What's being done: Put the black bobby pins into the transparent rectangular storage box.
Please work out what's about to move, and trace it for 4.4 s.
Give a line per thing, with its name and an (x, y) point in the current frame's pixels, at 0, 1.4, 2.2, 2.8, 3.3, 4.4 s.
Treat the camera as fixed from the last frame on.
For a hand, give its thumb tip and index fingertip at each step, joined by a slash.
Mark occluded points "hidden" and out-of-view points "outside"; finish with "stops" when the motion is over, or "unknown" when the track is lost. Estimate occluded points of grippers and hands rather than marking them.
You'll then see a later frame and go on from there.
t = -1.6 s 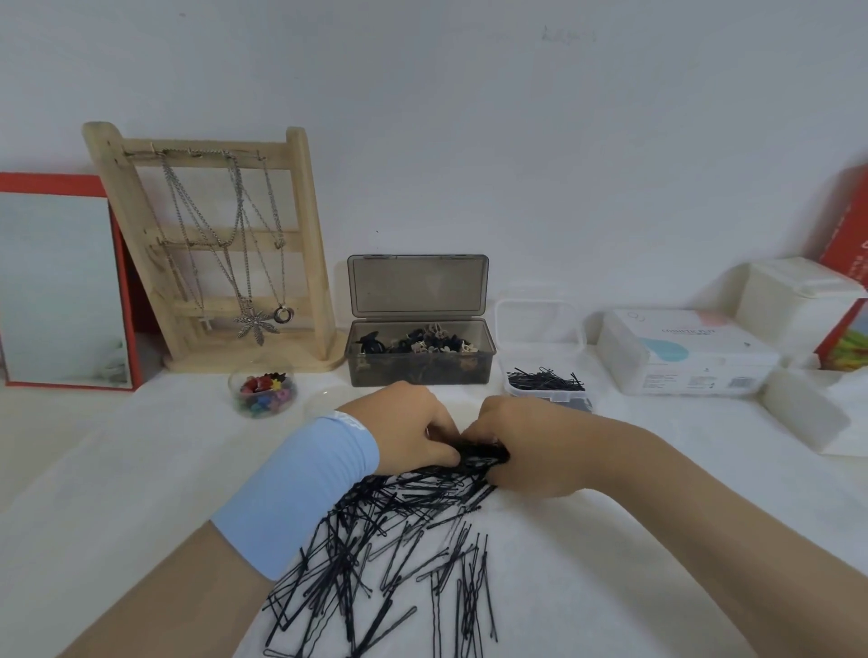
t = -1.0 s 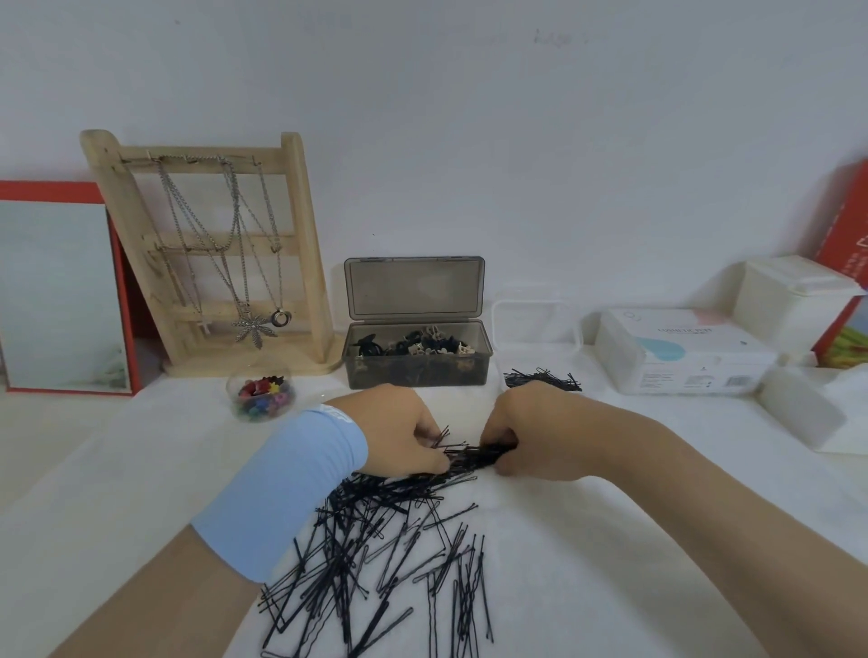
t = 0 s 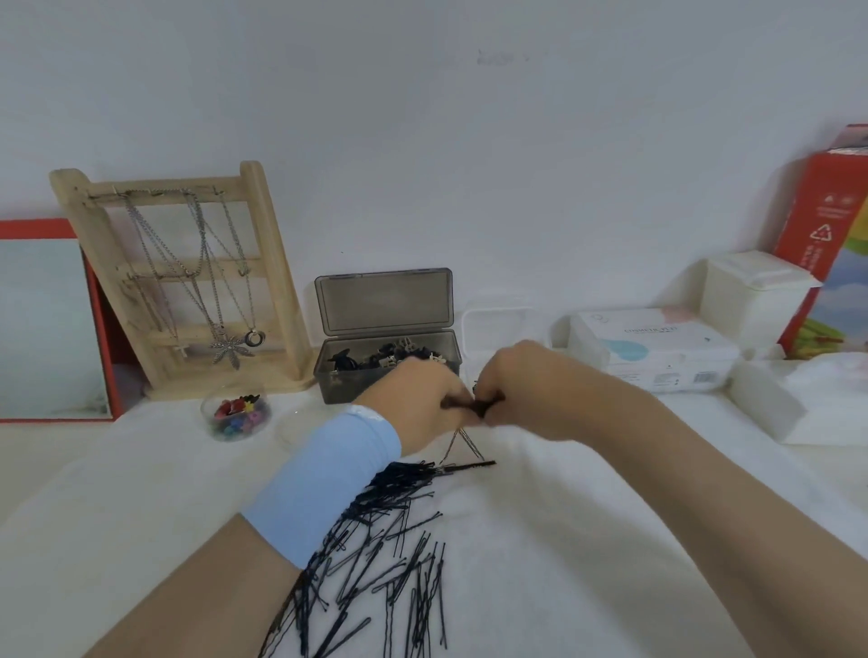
bunch of black bobby pins: (472, 404) (498, 388) hidden hidden hidden hidden
bunch of black bobby pins: (404, 476) (404, 476) (415, 474) (422, 473) (425, 472) (467, 380)
left hand: (480, 415)/(475, 419) (493, 378)/(479, 404) (402, 488)/(410, 449) (409, 479)/(408, 450) (429, 492)/(429, 450) (465, 392)/(472, 378)
right hand: (485, 417)/(483, 415) (514, 380)/(504, 395) (460, 449)/(414, 431) (425, 480)/(404, 440) (438, 475)/(429, 469) (495, 382)/(494, 395)

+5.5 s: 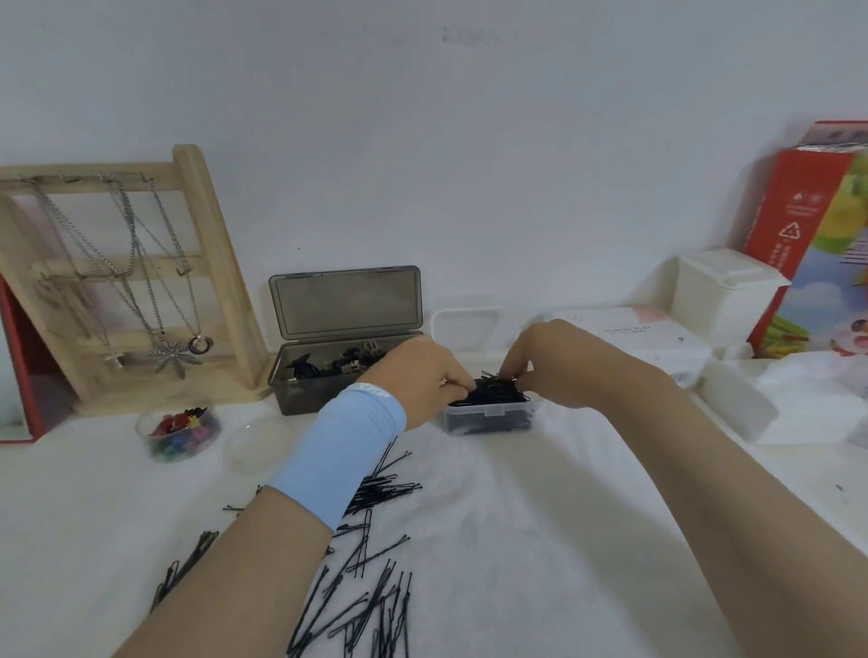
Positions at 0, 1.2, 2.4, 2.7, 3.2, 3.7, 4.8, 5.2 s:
bunch of black bobby pins: (377, 490) (359, 502) (396, 491) (390, 500) (393, 495) (381, 501) (390, 476) (471, 357)
left hand: (464, 379)/(478, 379) (343, 584)/(359, 473) (385, 535)/(387, 480) (378, 534)/(378, 443) (385, 521)/(395, 471) (360, 541)/(358, 446) (387, 496)/(388, 493) (465, 370)/(474, 370)
right hand: (523, 378)/(500, 385) (361, 609)/(341, 500) (447, 482)/(428, 488) (412, 476)/(376, 461) (418, 473)/(385, 474) (399, 508)/(381, 474) (400, 483)/(397, 489) (480, 368)/(477, 375)

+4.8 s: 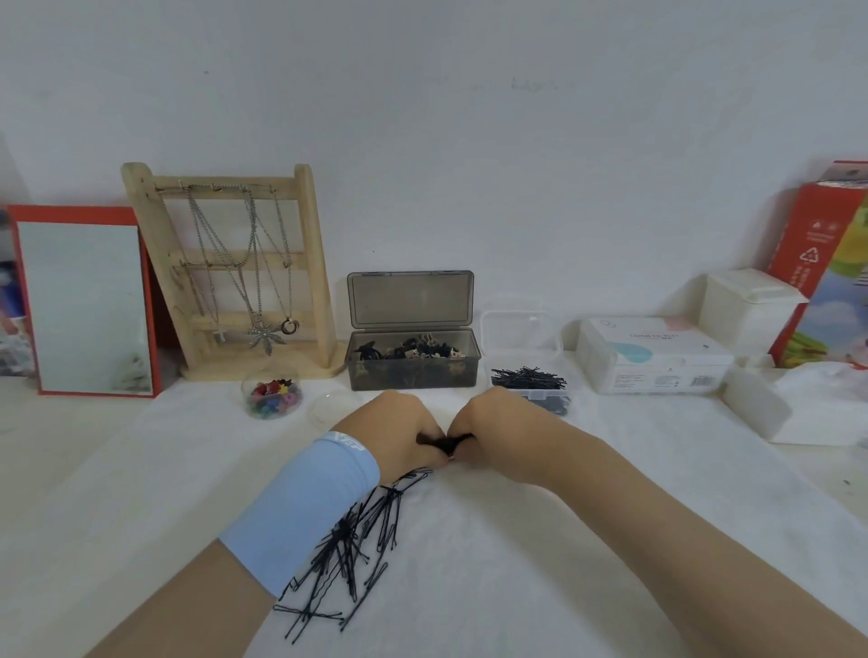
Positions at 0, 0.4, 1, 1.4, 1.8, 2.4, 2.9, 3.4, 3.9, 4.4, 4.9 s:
bunch of black bobby pins: (446, 442) (521, 347) (527, 375) (527, 375) hidden hidden hidden hidden hidden hidden hidden
bunch of black bobby pins: (346, 540) (346, 540) (346, 540) (346, 540) (346, 540) (346, 540) (346, 540) (346, 540) (346, 540) (369, 499) (363, 514)
left hand: (448, 453)/(447, 454) (517, 355)/(523, 357) (496, 355)/(509, 347) (507, 348)/(516, 345) (498, 353)/(503, 361) (516, 357)/(518, 358) (489, 360)/(494, 367) (520, 361)/(528, 366) (506, 365)/(513, 333) (382, 495)/(365, 440) (313, 610)/(311, 473)
right hand: (459, 444)/(455, 451) (529, 355)/(525, 362) (544, 359)/(532, 347) (555, 352)/(537, 348) (540, 363)/(516, 365) (524, 354)/(521, 341) (537, 363)/(527, 362) (557, 338)/(543, 340) (539, 343)/(520, 346) (402, 482)/(374, 449) (346, 577)/(353, 470)

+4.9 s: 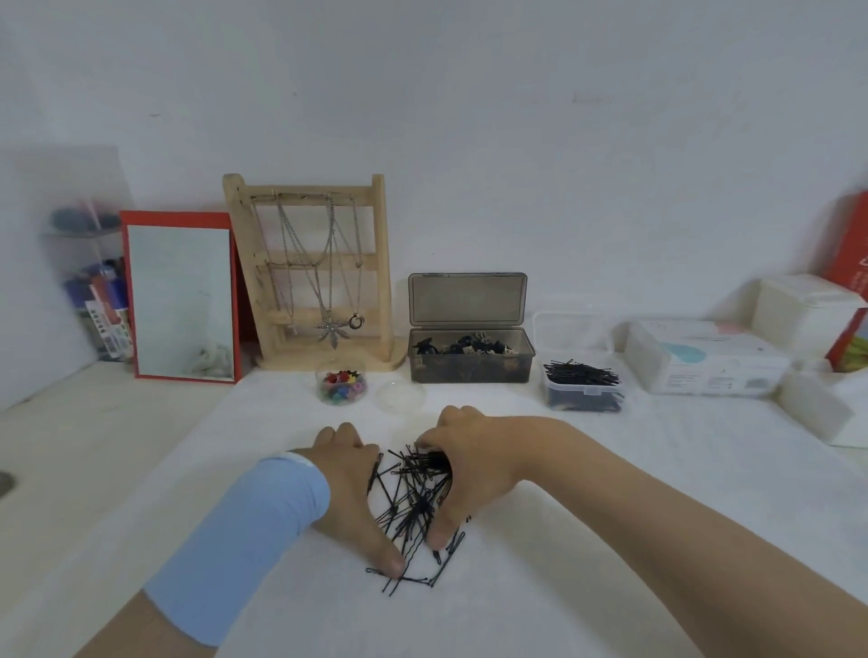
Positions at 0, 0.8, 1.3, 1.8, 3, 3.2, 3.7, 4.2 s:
bunch of black bobby pins: (414, 502) (428, 497) (526, 464) (525, 456) (565, 427) (561, 430) (575, 430) (572, 429)
left hand: (402, 568)/(384, 453) (415, 535)/(399, 488) (503, 458)/(521, 427) (513, 502)/(489, 426) (547, 454)/(541, 447) (542, 462)/(542, 424) (558, 451)/(554, 441) (550, 454)/(548, 448)
right hand: (430, 542)/(423, 452) (431, 538)/(416, 479) (526, 459)/(513, 441) (525, 482)/(529, 444) (543, 465)/(546, 447) (583, 436)/(541, 431) (594, 431)/(563, 432) (568, 458)/(563, 444)

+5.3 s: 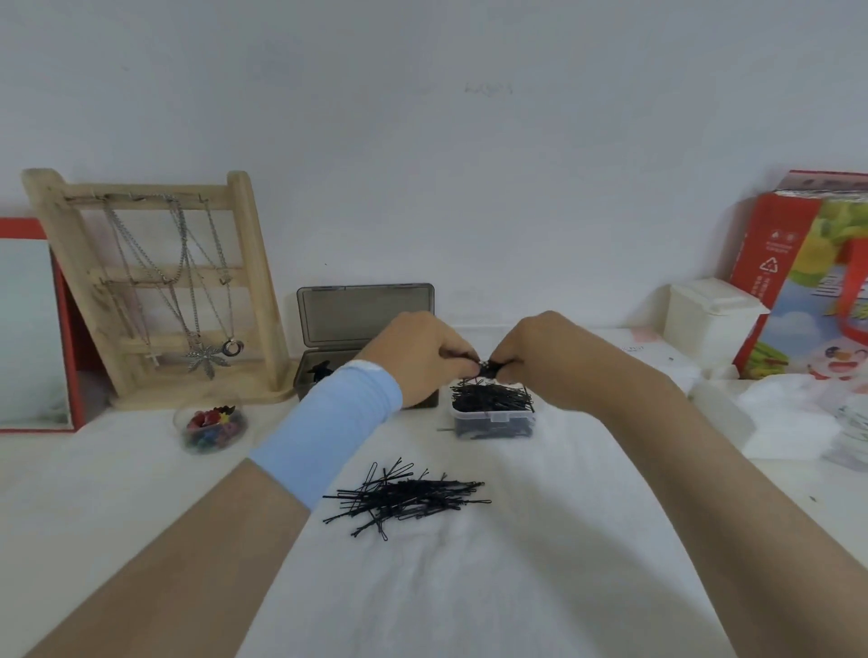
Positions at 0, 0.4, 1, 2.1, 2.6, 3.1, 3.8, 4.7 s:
bunch of black bobby pins: (487, 368) (492, 396) (497, 399) hidden hidden hidden hidden hidden
bunch of black bobby pins: (408, 497) (408, 497) (408, 497) (421, 493) (419, 491) (416, 484) (438, 456) (490, 394)
left hand: (475, 367)/(482, 368) (480, 382)/(482, 374) (487, 397)/(495, 380) (415, 493)/(423, 446) (406, 506)/(408, 468) (402, 501)/(403, 470) (432, 461)/(431, 463) (468, 373)/(477, 352)
right hand: (499, 373)/(499, 383) (501, 384)/(498, 378) (511, 386)/(494, 385) (432, 451)/(413, 446) (434, 507)/(418, 483) (438, 481)/(434, 474) (445, 455)/(441, 456) (505, 367)/(485, 348)

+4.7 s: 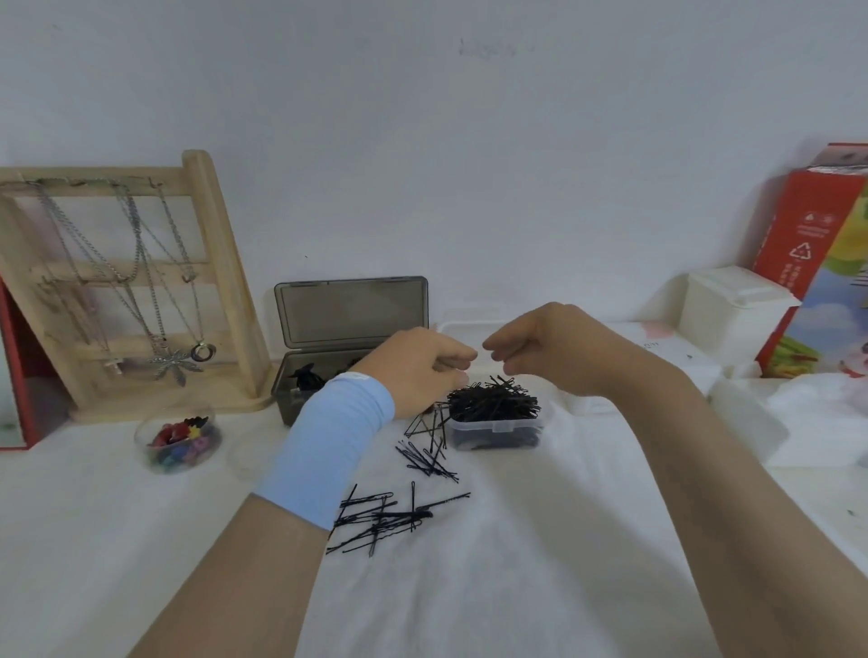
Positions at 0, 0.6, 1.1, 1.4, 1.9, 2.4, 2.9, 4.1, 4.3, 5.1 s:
left hand: (466, 378)/(476, 353) (467, 387)/(470, 376) (483, 396)/(492, 387) (456, 407)/(458, 410) (482, 399)/(491, 389) (499, 417)/(511, 387) (460, 412)/(470, 391) (470, 382)/(474, 386) (453, 359)/(469, 357) (381, 518)/(382, 446)
right hand: (507, 370)/(485, 348) (511, 392)/(495, 390) (525, 368)/(517, 373) (526, 387)/(508, 390) (505, 383)/(486, 393) (520, 406)/(509, 408) (504, 391)/(492, 395) (508, 385)/(499, 387) (496, 357)/(484, 358) (419, 446)/(407, 437)

